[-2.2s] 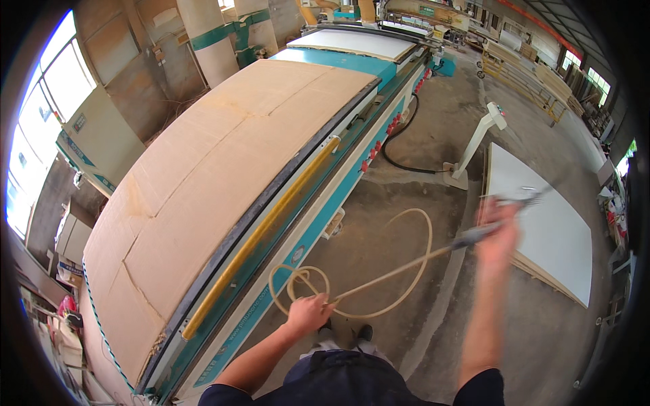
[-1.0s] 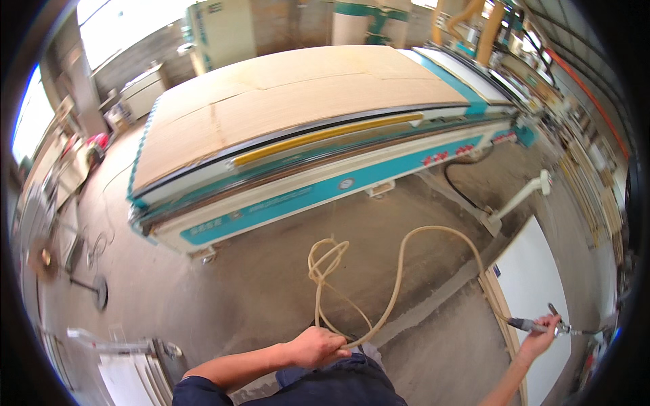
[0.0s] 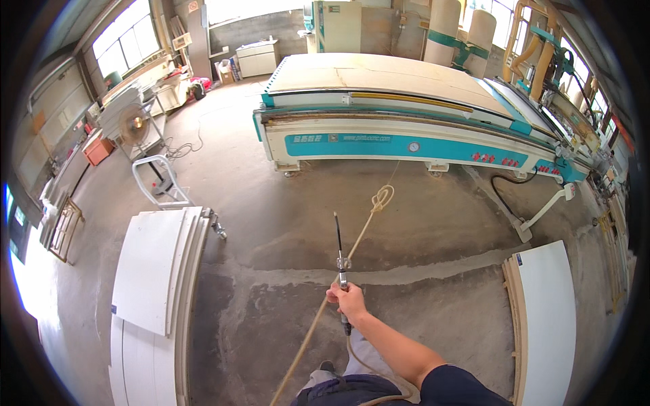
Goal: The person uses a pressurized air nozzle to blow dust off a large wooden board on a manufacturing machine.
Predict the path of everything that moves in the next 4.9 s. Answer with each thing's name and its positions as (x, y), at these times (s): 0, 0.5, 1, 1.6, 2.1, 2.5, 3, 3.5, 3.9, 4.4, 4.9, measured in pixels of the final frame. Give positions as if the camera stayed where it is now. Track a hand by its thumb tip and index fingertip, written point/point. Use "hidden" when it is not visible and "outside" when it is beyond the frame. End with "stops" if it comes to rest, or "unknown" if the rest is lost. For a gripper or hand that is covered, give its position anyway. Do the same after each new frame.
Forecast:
metal air blow gun: (342, 276) (311, 366) outside (354, 394) outside outside outside hidden hidden hidden hidden
beige air hose: (317, 320) (346, 380) outside outside (414, 328) outside outside hidden hidden hidden hidden
right hand: (334, 284)/(334, 290) (315, 380)/(325, 378) outside (340, 401)/outside outside outside outside unknown

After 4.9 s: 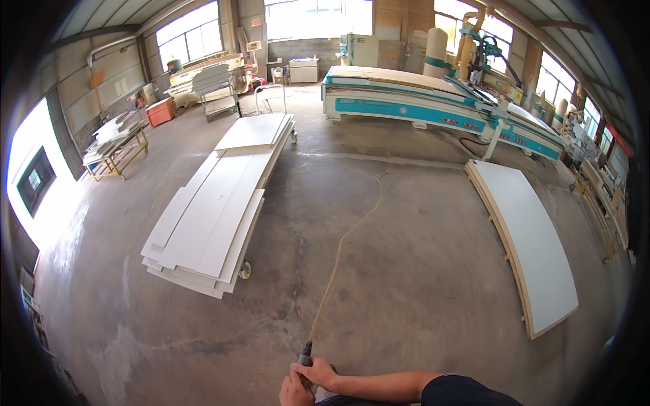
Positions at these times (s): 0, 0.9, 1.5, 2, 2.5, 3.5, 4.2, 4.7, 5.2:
metal air blow gun: (305, 365) outside outside (240, 391) (293, 316) (338, 147) (368, 100) (339, 84) (335, 83)
beige air hose: (338, 254) (318, 335) (295, 326) (333, 285) (372, 232) hidden (350, 111) (344, 102) (340, 92)
left hand: (308, 382)/(296, 370) outside outside (239, 388)/(249, 396) (285, 329)/(282, 321) (323, 138)/(321, 131) (330, 108)/(330, 108) (290, 157)/(289, 158) (297, 114)/(295, 117)
right hand: (293, 366)/(301, 371) outside outside (261, 374)/(264, 375) (301, 300)/(307, 309) (342, 153)/(337, 158) (370, 100)/(362, 101) (339, 85)/(336, 87) (336, 83)/(335, 85)

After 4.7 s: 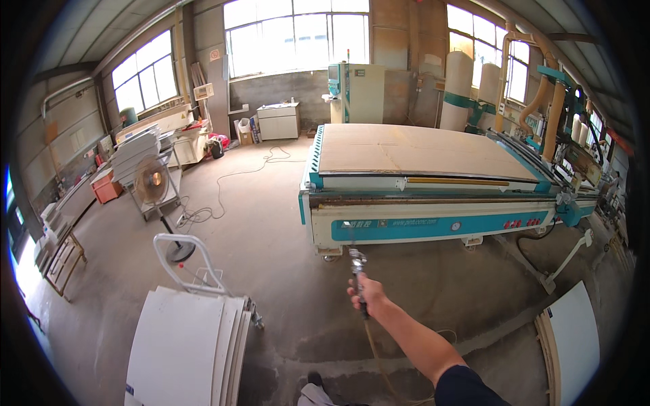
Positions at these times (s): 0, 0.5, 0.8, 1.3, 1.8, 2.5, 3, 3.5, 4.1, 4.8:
metal air blow gun: (359, 270) (337, 208) (362, 199) (331, 201) (384, 189) (402, 165) (429, 195) (434, 178) (408, 156) (455, 174)
beige air hose: (384, 374) (353, 249) (357, 244) (376, 221) (374, 220) (393, 215) (410, 211) (445, 196) hidden hidden
left hand: outside (250, 322)/(247, 321) (235, 306)/(237, 311) (255, 268)/(255, 270) (285, 225)/(283, 228) (330, 201)/(328, 203) (374, 176)/(375, 175) (404, 171)/(397, 168) (403, 171)/(397, 168) (414, 173)/(406, 169)
right hand: (361, 274)/(351, 284) (339, 207)/(337, 217) (360, 198)/(355, 206) (338, 201)/(335, 207) (379, 191)/(376, 197) (401, 169)/(398, 174) (432, 197)/(430, 201) (439, 179)/(438, 183) (411, 159)/(411, 163) (461, 175)/(461, 179)

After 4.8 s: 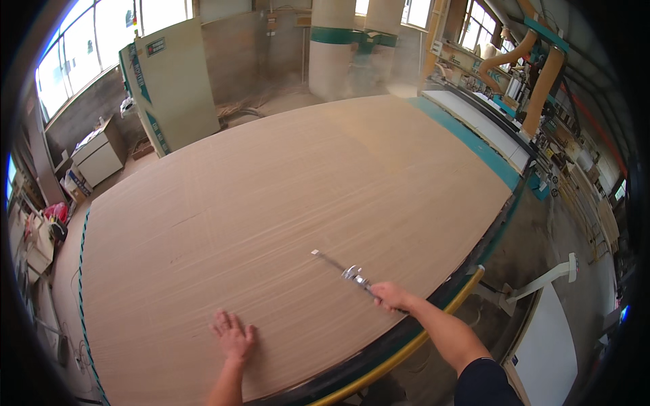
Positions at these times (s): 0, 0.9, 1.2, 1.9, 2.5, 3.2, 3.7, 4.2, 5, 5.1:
metal air blow gun: (361, 280) (367, 150) (404, 157) (478, 235) (465, 221) (429, 146) (467, 165) (411, 258) (223, 214) (218, 221)
beige air hose: hidden hidden hidden (511, 293) hidden hidden (477, 213) hidden hidden hidden
left hand: (249, 328)/(229, 316) (368, 265)/(346, 254) (365, 269)/(343, 258) (355, 268)/(335, 255) (357, 267)/(338, 256) (364, 266)/(346, 253) (365, 267)/(345, 254) (361, 272)/(349, 256) (194, 346)/(176, 344) (196, 347)/(177, 345)
right hand: (377, 284)/(377, 292) (370, 157)/(369, 168) (406, 160)/(404, 170) (485, 240)/(482, 247) (470, 230)/(467, 235) (434, 147)/(430, 155) (468, 169)/(464, 176) (428, 261)/(427, 265) (244, 216)/(246, 224) (227, 226)/(231, 233)

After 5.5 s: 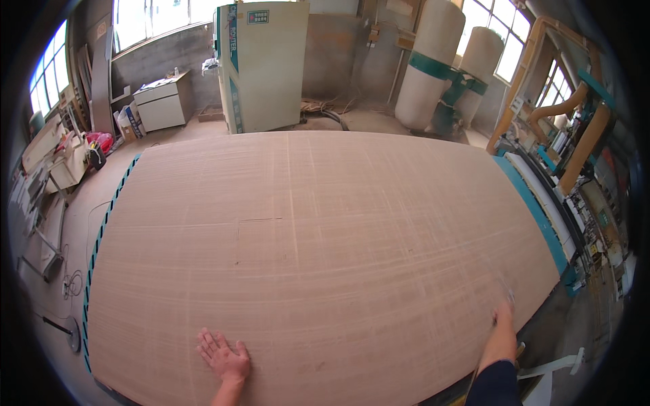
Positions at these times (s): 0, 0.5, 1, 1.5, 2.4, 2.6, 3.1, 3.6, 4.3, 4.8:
metal air blow gun: (509, 296) (263, 308) (402, 273) (176, 242) outside outside outside outside outside hidden
left hand: (239, 346)/(215, 335) (193, 352)/(181, 335) (133, 354)/(120, 341) (134, 355)/(120, 343) (102, 376)/(97, 368) outside/(118, 403) outside unknown
right hand: (504, 293)/(496, 297) (281, 314)/(287, 317) (409, 284)/(399, 293) (181, 251)/(185, 260) outside outside outside outside outside (154, 389)/(159, 388)

